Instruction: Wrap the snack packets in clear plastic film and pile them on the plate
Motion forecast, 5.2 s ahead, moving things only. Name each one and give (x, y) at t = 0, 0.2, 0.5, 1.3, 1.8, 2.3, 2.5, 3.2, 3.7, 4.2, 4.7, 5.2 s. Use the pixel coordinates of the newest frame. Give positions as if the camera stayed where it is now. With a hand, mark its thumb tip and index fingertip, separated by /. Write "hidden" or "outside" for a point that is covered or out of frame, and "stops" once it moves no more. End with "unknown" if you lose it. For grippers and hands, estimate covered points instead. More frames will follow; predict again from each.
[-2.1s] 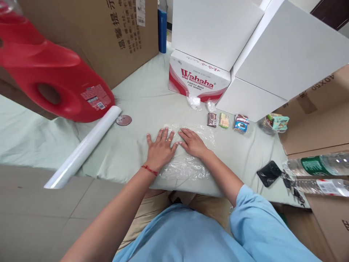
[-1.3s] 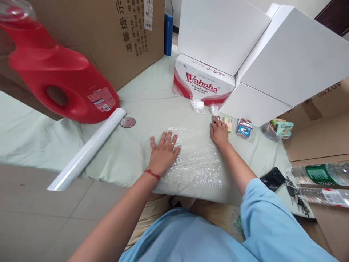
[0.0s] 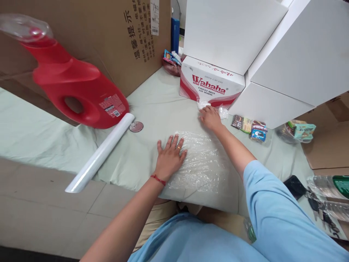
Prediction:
clear plastic film sheet: (202, 163) (202, 163) (202, 163) (202, 163) (202, 163) (234, 156) (233, 155) (229, 159) (218, 163) (208, 161) (197, 161) (205, 166)
pink plastic plate: (172, 67) (172, 67) (172, 67) (161, 98) (179, 124) (191, 103) (185, 98) (153, 152) (142, 138) stops
bunch of small assorted snack packets: (172, 60) (172, 60) (172, 60) (163, 96) (181, 123) (192, 110) (188, 111) (175, 116) stops
right hand: (202, 116)/(201, 112) (197, 129)/(195, 127) (193, 180)/(188, 174) (214, 184)/(208, 173) (217, 183)/(211, 174) (217, 183)/(216, 169) (217, 183)/(220, 168) (219, 181)/(211, 173) (208, 182)/(201, 184) (210, 184)/(200, 182) (224, 181)/(215, 174) (237, 198)/(232, 182)

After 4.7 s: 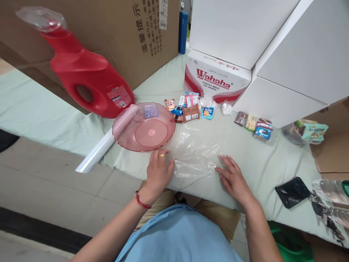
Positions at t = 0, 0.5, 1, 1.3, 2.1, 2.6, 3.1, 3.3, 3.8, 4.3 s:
clear plastic film sheet: (196, 154) (204, 159) (201, 162) (206, 163) (203, 163) stops
brown snack packet: (191, 113) (191, 113) (191, 113) (191, 113) (203, 116) (202, 161) (208, 158) (201, 156) (211, 159) (206, 155)
left hand: (172, 158)/(171, 155) (174, 159)/(180, 151) (191, 154)/(193, 143) stops
right hand: (223, 175)/(214, 168) (234, 192)/(230, 176) (214, 165)/(213, 154) (228, 166)/(225, 159) (201, 121)/(203, 115) (202, 171)/(202, 161) (209, 163)/(208, 158) (205, 164)/(201, 154) (215, 149)/(211, 153) (206, 161)/(201, 149)

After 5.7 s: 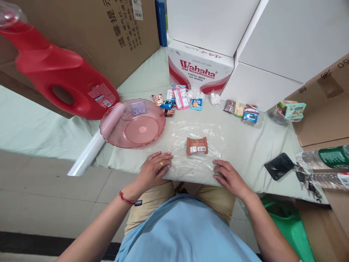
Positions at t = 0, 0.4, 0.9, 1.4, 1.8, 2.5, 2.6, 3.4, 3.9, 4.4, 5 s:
clear plastic film sheet: (196, 151) (196, 143) (194, 139) (199, 136) (200, 137) (188, 141) (195, 142) (199, 144) (206, 143) (207, 145) (196, 144)
left hand: (169, 165)/(173, 165) (171, 140)/(173, 143) (176, 173)/(180, 169) (197, 154)/(201, 144) (197, 154)/(201, 144) (198, 154)/(200, 145) (197, 154)/(199, 148) (186, 140)/(178, 132) (202, 152)/(205, 144) (201, 158)/(205, 147) (201, 158)/(205, 150)
right hand: (216, 176)/(214, 173) (219, 150)/(219, 151) (212, 140)/(215, 141) (219, 140)/(218, 138) (223, 129)/(221, 130) (199, 141)/(196, 141) (200, 147)/(195, 147) (202, 150)/(189, 147) (209, 158)/(202, 151) (219, 139)/(225, 132) (202, 136)/(200, 138)

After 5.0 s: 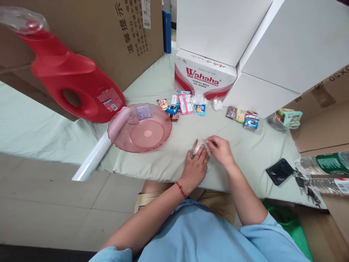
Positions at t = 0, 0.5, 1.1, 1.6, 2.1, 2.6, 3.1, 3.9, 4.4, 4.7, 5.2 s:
clear plastic film sheet: (201, 148) (194, 150) (213, 152) (204, 165) (220, 143) (231, 127) (240, 114) stops
brown snack packet: (200, 148) (194, 150) (213, 152) (204, 165) (220, 143) (231, 127) (240, 114) stops
crumpled clear plastic film: (200, 100) (200, 100) (200, 100) (200, 100) (200, 100) (200, 100) (200, 100) (200, 144) (201, 138) (197, 140) (204, 147)
left hand: (205, 163)/(209, 155) (196, 173)/(200, 163) (191, 166)/(193, 160) (207, 163)/(208, 159) (181, 158)/(184, 156) (180, 159)/(184, 158) (179, 161)/(184, 160) (201, 144)/(197, 145) (195, 147)/(192, 149) (192, 148)/(184, 145) (195, 150)/(189, 145)
right hand: (207, 141)/(205, 143) (190, 147)/(193, 144) (219, 150)/(216, 146) (211, 162)/(205, 159) unknown

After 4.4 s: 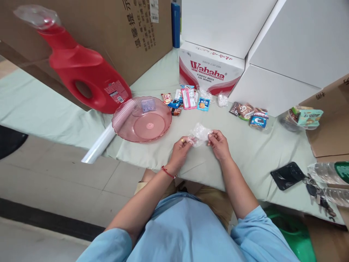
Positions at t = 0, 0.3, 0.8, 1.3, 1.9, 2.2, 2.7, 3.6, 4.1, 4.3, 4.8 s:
crumpled clear plastic film: (200, 134) (197, 135) (202, 142) (199, 142) (202, 140) (203, 140) (198, 143) (203, 148) (201, 146) (202, 148) (206, 151)
left hand: (193, 141)/(190, 144) (190, 143)/(183, 139) (192, 145)/(188, 139) (179, 133)/(181, 141) (177, 131)/(181, 139) (189, 137)/(185, 141) (181, 136)/(185, 142) (182, 139)/(190, 138) (191, 145)/(189, 145) (184, 143)/(180, 146) (180, 148)/(179, 142)
right hand: (209, 134)/(211, 133) (213, 133)/(211, 133) (217, 133)/(219, 135) (224, 131)/(226, 134) (231, 129)/(232, 130) (229, 128)/(228, 132) (218, 139)/(215, 141) (223, 149)/(227, 147) (215, 155)/(213, 150) (223, 158)/(220, 159) (241, 161)/(238, 161)

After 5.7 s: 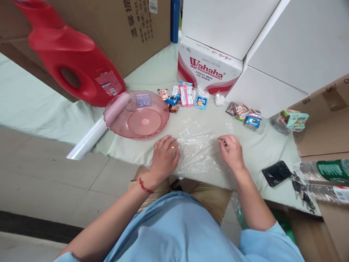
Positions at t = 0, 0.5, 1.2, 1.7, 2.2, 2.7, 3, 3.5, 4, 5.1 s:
pink and white snack packet: (187, 95) (187, 95) (184, 95) (203, 114) (198, 148) (195, 147) stops
blue cracker packet: (201, 103) (201, 103) (201, 103) (201, 103) (201, 103) (201, 103) (200, 99) (203, 111) (207, 117) (201, 148)
left hand: (180, 149)/(182, 144) (188, 145)/(190, 134) stops
right hand: (220, 141)/(216, 139) (194, 176)/(189, 167) (184, 99)/(191, 95) (209, 118)/(210, 119) (201, 142)/(197, 138) (198, 113)/(197, 109) (193, 109)/(195, 104) (202, 114)/(207, 110) (207, 122)/(210, 114) (199, 146)/(198, 138)

